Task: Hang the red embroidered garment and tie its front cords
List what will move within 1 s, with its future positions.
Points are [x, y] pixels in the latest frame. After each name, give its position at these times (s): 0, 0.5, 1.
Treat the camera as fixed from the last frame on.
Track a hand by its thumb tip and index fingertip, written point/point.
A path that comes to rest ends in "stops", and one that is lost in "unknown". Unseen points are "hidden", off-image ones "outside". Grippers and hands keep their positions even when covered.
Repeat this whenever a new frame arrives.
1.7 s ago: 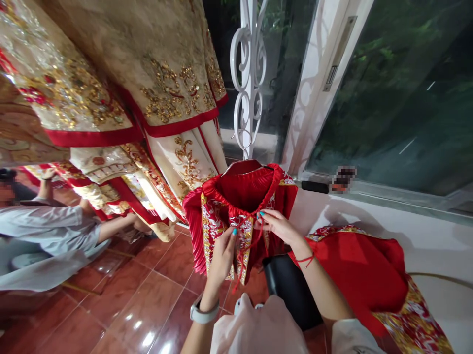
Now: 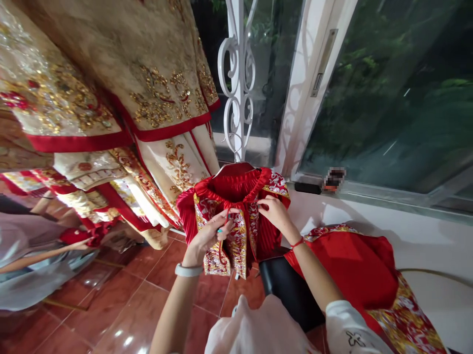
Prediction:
left hand: [233, 218]/[238, 214] [243, 207]/[244, 193] [239, 211]/[242, 208]
right hand: [260, 208]/[254, 207] [238, 202]/[239, 206] [240, 210]/[235, 213]

